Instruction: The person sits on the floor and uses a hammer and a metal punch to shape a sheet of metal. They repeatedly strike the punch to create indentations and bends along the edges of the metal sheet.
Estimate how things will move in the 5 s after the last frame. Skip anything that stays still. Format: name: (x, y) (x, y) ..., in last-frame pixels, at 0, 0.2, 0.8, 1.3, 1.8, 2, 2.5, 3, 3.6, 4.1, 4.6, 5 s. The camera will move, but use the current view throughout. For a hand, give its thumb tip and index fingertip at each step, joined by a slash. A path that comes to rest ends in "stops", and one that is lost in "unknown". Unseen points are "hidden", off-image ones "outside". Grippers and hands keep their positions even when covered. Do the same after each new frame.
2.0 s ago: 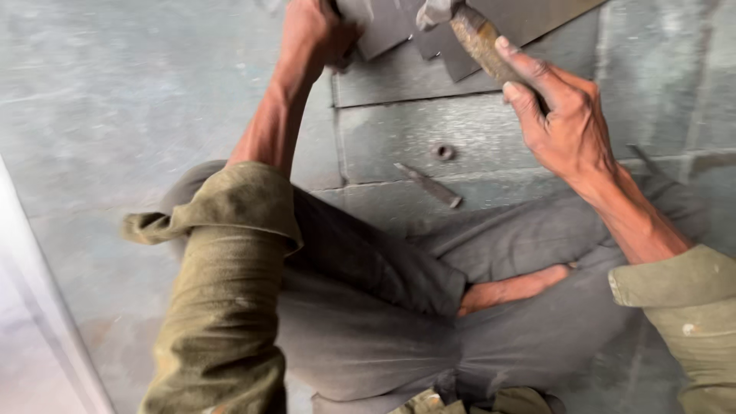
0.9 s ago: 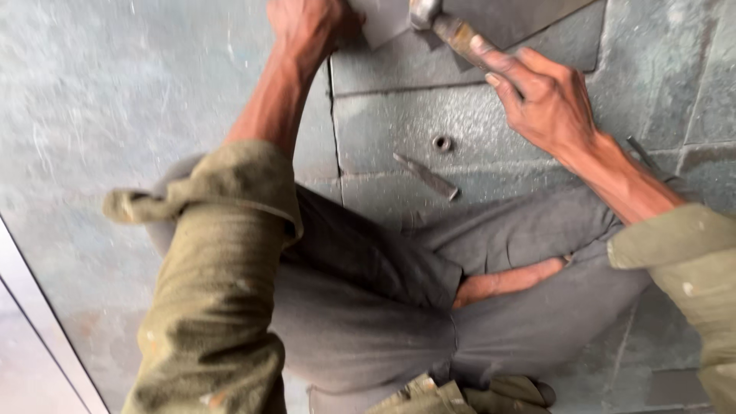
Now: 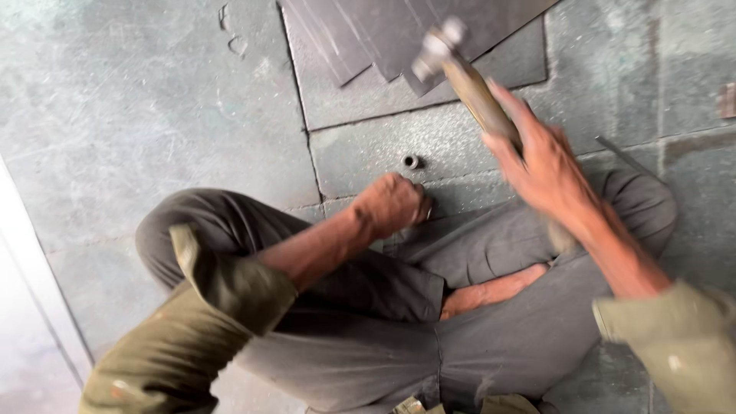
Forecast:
ball-peen hammer with wooden handle: (489, 115) (426, 98) (505, 15) (502, 11) (545, 1) (577, 12) (598, 26) (595, 19) (583, 36) outside (549, 57) (567, 48)
notched metal sheet: (403, 29) (403, 29) (403, 29) (403, 29) (419, 11) (393, 26) outside stops
small tapered steel chisel: (421, 200) (389, 171) outside outside outside (370, 127) outside outside (424, 84) (417, 201) stops
wide flat steel chisel: hidden hidden hidden hidden hidden hidden hidden hidden hidden hidden outside (433, 16)
left hand: (407, 207)/(404, 202) (377, 197)/(367, 188) outside outside outside (397, 107)/(380, 109) outside outside (485, 68)/(467, 69) outside (642, 22)/(634, 1) (435, 34)/(435, 33)
right hand: (486, 141)/(495, 89) (427, 122)/(408, 87) (501, 27)/outside (500, 24)/outside (526, 11)/outside outside outside/(583, 4) (569, 19)/(562, 32) outside outside outside outside

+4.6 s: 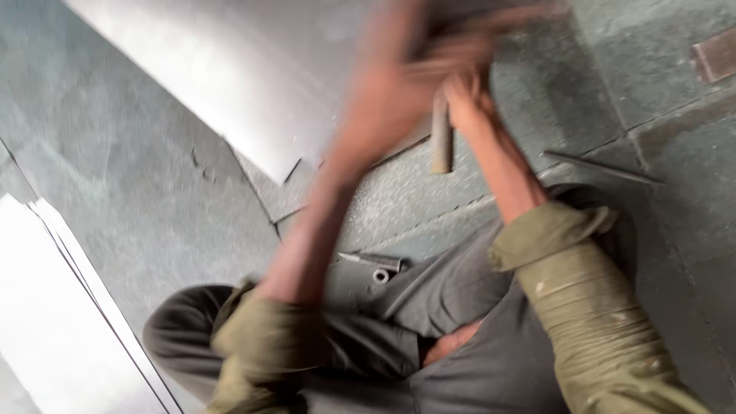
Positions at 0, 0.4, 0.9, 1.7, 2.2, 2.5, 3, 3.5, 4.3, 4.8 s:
ball-peen hammer with wooden handle: (443, 98) (463, 81) (465, 84) (508, 68) (444, 81) (550, 101) (476, 81) (558, 199) (566, 199) (571, 198)
notched metal sheet: (276, 63) (276, 63) (276, 63) (276, 63) (276, 63) (276, 63) (276, 63) (313, 83) (309, 64) (319, 80)
wide flat steel chisel: (443, 29) (329, 97) (333, 100) (352, 92) (342, 100) (341, 86) (345, 89) (385, 216) stops
left hand: (470, 61)/(468, 39) (338, 107)/(349, 102) (348, 102)/(353, 90) (369, 97)/(365, 85) (367, 95)/(363, 84) (362, 87)/(365, 80) (364, 83)/(363, 79) (400, 128)/(387, 115) (372, 100)/(376, 103) (344, 137)/(323, 145)
right hand: (418, 22)/(427, 36) (455, 17)/(453, 37) (462, 26)/(461, 46) (452, 97)/(472, 49) (450, 114)/(456, 66) (424, 108)/(457, 104) (461, 115)/(480, 74) (541, 201)/(549, 202) (547, 196)/(553, 197) (553, 194)/(561, 196)

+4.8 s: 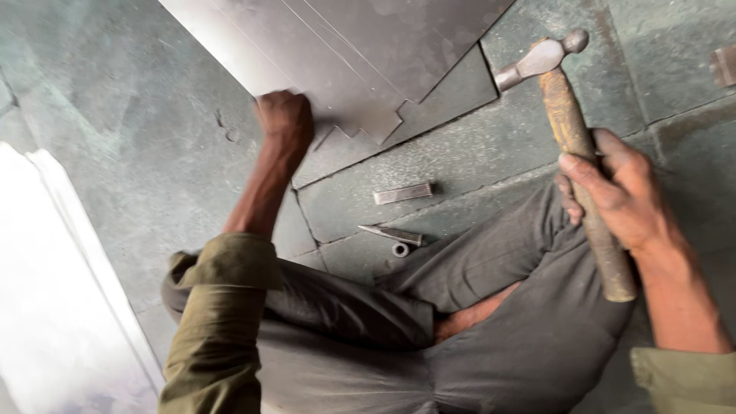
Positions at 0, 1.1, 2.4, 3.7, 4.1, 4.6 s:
ball-peen hammer with wooden handle: (581, 167) (534, 168) (388, 94) (378, 92) (427, 196) (427, 196)
notched metal sheet: (339, 52) (341, 59) (320, 69) (316, 72) (333, 2) outside
left hand: (359, 110)/(337, 119) (290, 108)/(301, 114) (288, 104)/(289, 126) (290, 92)/(289, 117) (277, 91)/(284, 111) (260, 90)/(276, 99)
right hand: (565, 162)/(570, 166) (548, 150)/(555, 148) (435, 92)/(411, 67) (443, 97)/(420, 77) (453, 155)/(452, 137) (394, 234)/(369, 217)

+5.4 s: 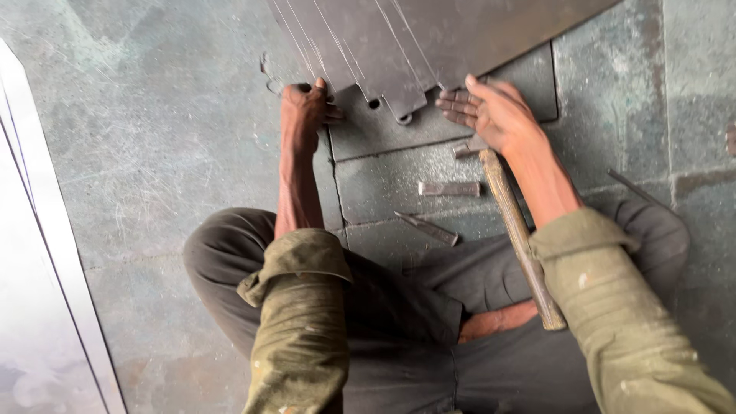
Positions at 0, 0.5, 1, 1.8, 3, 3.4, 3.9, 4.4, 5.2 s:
ball-peen hammer with wooden handle: (515, 230) (515, 230) (515, 230) (515, 230) (519, 200) (452, 251) stops
notched metal sheet: (420, 40) (388, 35) (415, 67) (415, 67) (415, 67) (415, 67) (415, 67) (415, 67) (396, 65)
long thin metal punch: (638, 191) (638, 191) (557, 75) (399, 69) (401, 94) hidden hidden hidden (377, 54)
left hand: (320, 77)/(329, 98) (312, 85)/(313, 103) (484, 131)/(483, 112) (392, 41)/(401, 46) (420, 82)/(422, 82) (347, 34)/(346, 46) unknown
right hand: (468, 79)/(462, 87) (494, 99)/(501, 105) (532, 96)/(541, 86) (425, 128)/(446, 130) (487, 192)/(499, 165) (444, 238)/(446, 190) (492, 224)/(470, 207) (403, 266)/(389, 248) (459, 90)/(459, 98)

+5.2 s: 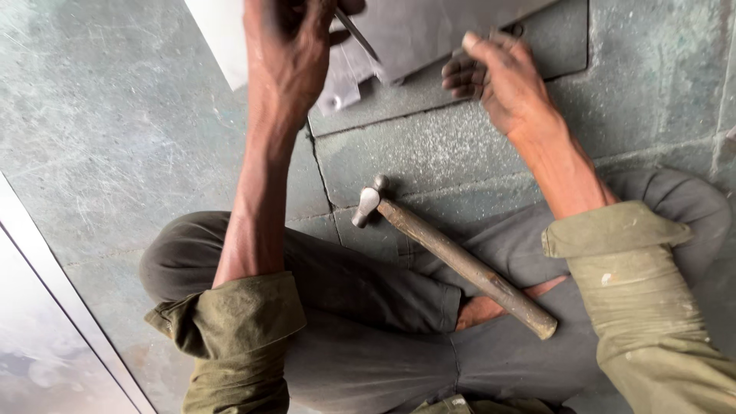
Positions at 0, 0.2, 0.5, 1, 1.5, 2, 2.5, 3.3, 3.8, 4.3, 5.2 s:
ball-peen hammer with wooden handle: (454, 259) (454, 259) (454, 259) (471, 264) (730, 131) (501, 252) (501, 252) (577, 198) (585, 51) (508, 261) (592, 168)
notched metal sheet: (385, 32) (393, 26) (392, 29) (347, 40) (347, 40) (347, 40) (358, 52) (297, 88) (297, 88) (350, 34) (188, 161)
long thin metal punch: (357, 34) (379, 40) (385, 41) (411, 42) (407, 82) (376, 24) (386, 36) (403, 56) (437, 43) outside (412, 42)
left hand: outside outside outside (437, 59)/(430, 57) (427, 85)/(416, 81) (387, 28)/(398, 3) unknown
right hand: (468, 51)/(467, 60) (460, 56)/(458, 67) (462, 54)/(457, 65) (442, 261)/(444, 217) (536, 180)/(572, 130) (559, 63)/(544, 80) (480, 66)/(469, 79) (556, 224)/(598, 178) (541, 191)/(568, 157) (574, 12)/(555, 21) (565, 209)/(593, 148)

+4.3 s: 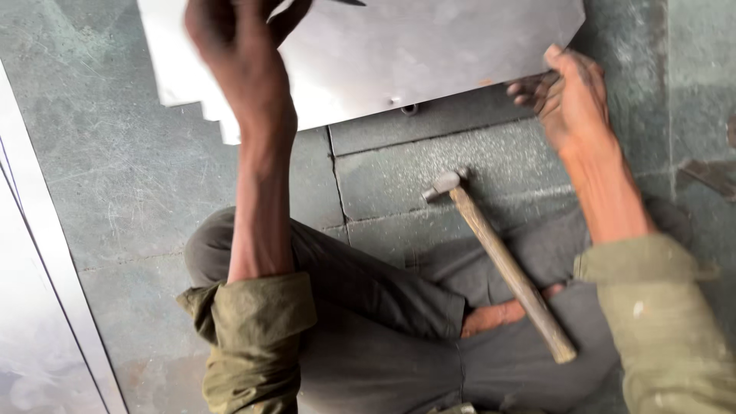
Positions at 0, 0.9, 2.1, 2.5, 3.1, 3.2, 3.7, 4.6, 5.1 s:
ball-peen hammer with wooden handle: (500, 262) (567, 159) (559, 175) (459, 234) (491, 108) (498, 104) (483, 118) (590, 92) (509, 84)
notched metal sheet: (368, 52) (278, 83) (278, 83) (278, 83) (292, 47) (281, 49) (283, 74) (331, 68) (344, 65)
long thin metal punch: (345, 3) (418, 61) (421, 60) (401, 94) (380, 132) (356, 139) (363, 136) (324, 96) (359, 137)
left hand: outside (428, 52)/(430, 54) (428, 42)/(421, 65) (385, 28)/(388, 46) (385, 151)/(367, 157) (377, 155)/(365, 163) (378, 152)/(371, 154) (353, 96)/(341, 80) (377, 125)/(377, 83)
right hand: (546, 47)/(532, 55) (547, 189)/(566, 138) (542, 182)/(548, 135) (447, 202)/(443, 168) (482, 115)/(477, 79) (486, 123)/(474, 93) (478, 132)/(461, 101) (584, 100)/(597, 57) (512, 91)/(499, 65)

